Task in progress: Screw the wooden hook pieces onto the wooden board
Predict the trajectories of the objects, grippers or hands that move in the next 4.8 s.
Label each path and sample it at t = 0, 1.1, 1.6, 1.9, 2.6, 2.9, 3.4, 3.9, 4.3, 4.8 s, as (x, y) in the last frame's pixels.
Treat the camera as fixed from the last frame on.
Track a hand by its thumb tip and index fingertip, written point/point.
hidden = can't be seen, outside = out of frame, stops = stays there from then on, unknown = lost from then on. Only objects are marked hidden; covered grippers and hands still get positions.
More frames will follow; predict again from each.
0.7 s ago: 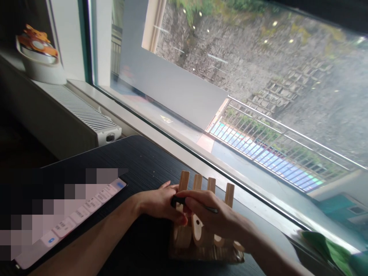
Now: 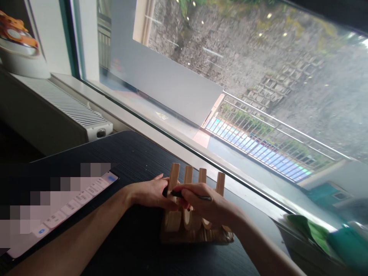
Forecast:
wooden board with four hooks: (194, 210) (196, 226) (199, 242) (204, 205) (185, 206) (180, 211) (179, 213) (182, 207) (184, 207) (186, 209)
black-handled screwdriver: (191, 195) (240, 271) (241, 264) (263, 272) (240, 239) (236, 232) (222, 234) (246, 244) (245, 244) (244, 230)
left hand: (180, 211)/(185, 193) (203, 213)/(198, 197) (203, 212)/(197, 198) (212, 191)/(204, 171) (177, 195)/(166, 178) (169, 199)/(158, 183) (170, 195)/(160, 180) (175, 196)/(166, 178) (176, 196)/(166, 180) unknown
right hand: (186, 194)/(174, 194) (246, 253)/(228, 259) (251, 250)/(237, 252) (258, 267)/(255, 257) (234, 240)/(231, 228) (229, 233)/(227, 223) (223, 234)/(219, 227) (230, 238)/(231, 229) (229, 241)/(228, 231) (248, 228)/(234, 215)

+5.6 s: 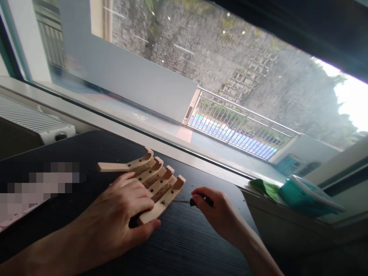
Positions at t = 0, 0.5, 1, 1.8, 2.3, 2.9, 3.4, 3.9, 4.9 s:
black-handled screwdriver: (194, 202) (168, 225) (138, 223) (163, 198) (158, 195) (159, 192) (152, 195) (155, 194) (156, 193)
left hand: (153, 217)/(153, 216) (128, 212)/(134, 201) (133, 206)/(145, 190) (127, 212)/(127, 195) (133, 215)/(136, 197) (133, 213)/(137, 198) (141, 211)/(145, 197) (146, 211)/(148, 203) (142, 208)/(146, 200)
right hand: (195, 196)/(190, 200) (175, 220)/(173, 210) (148, 227)/(144, 224) (171, 200)/(167, 206) (166, 196)/(163, 207) (160, 195)/(159, 200) (157, 194)/(153, 202) (153, 195)/(158, 194) (165, 191)/(155, 196)

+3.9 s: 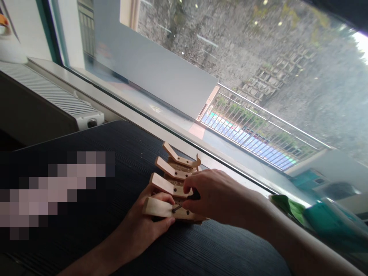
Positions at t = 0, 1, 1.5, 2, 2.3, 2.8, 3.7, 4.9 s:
right hand: (186, 202)/(190, 201) (200, 200)/(189, 204) (200, 203)/(193, 203) (194, 200)/(195, 201) (202, 198)/(192, 202) (200, 201)/(194, 201) (196, 196)/(192, 203) (200, 195)/(193, 204)

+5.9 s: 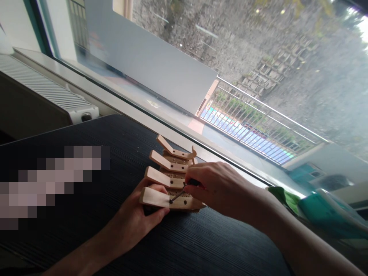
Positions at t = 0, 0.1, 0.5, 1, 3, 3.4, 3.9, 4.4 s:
right hand: (189, 187)/(195, 192) (194, 188)/(190, 190) (192, 187)/(189, 194) (192, 189)/(186, 198) (190, 191)/(184, 201) (188, 193)/(180, 200) (190, 193)/(186, 200) (195, 192)/(197, 198)

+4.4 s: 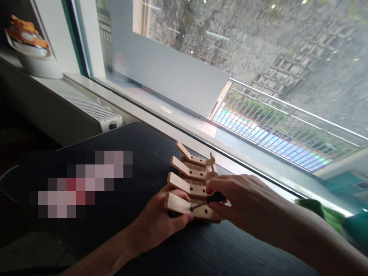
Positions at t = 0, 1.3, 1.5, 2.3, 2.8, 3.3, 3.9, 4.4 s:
right hand: (215, 200)/(218, 207) (214, 200)/(219, 205) (223, 203)/(214, 202) (219, 198)/(212, 200) (213, 199)/(213, 200) (213, 201)/(212, 207) (221, 200)/(212, 206) (217, 199)/(215, 200)

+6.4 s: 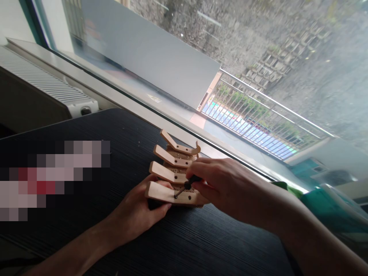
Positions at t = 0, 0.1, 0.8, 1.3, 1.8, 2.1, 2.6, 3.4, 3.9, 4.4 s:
right hand: (200, 181)/(194, 187) (196, 181)/(195, 187) (200, 182)/(199, 189) (204, 185)/(198, 187) (199, 181)/(206, 188) (202, 182)/(194, 182) (196, 179)/(203, 188) (197, 179)/(203, 186) (199, 184)/(199, 188) (199, 191)/(194, 195)

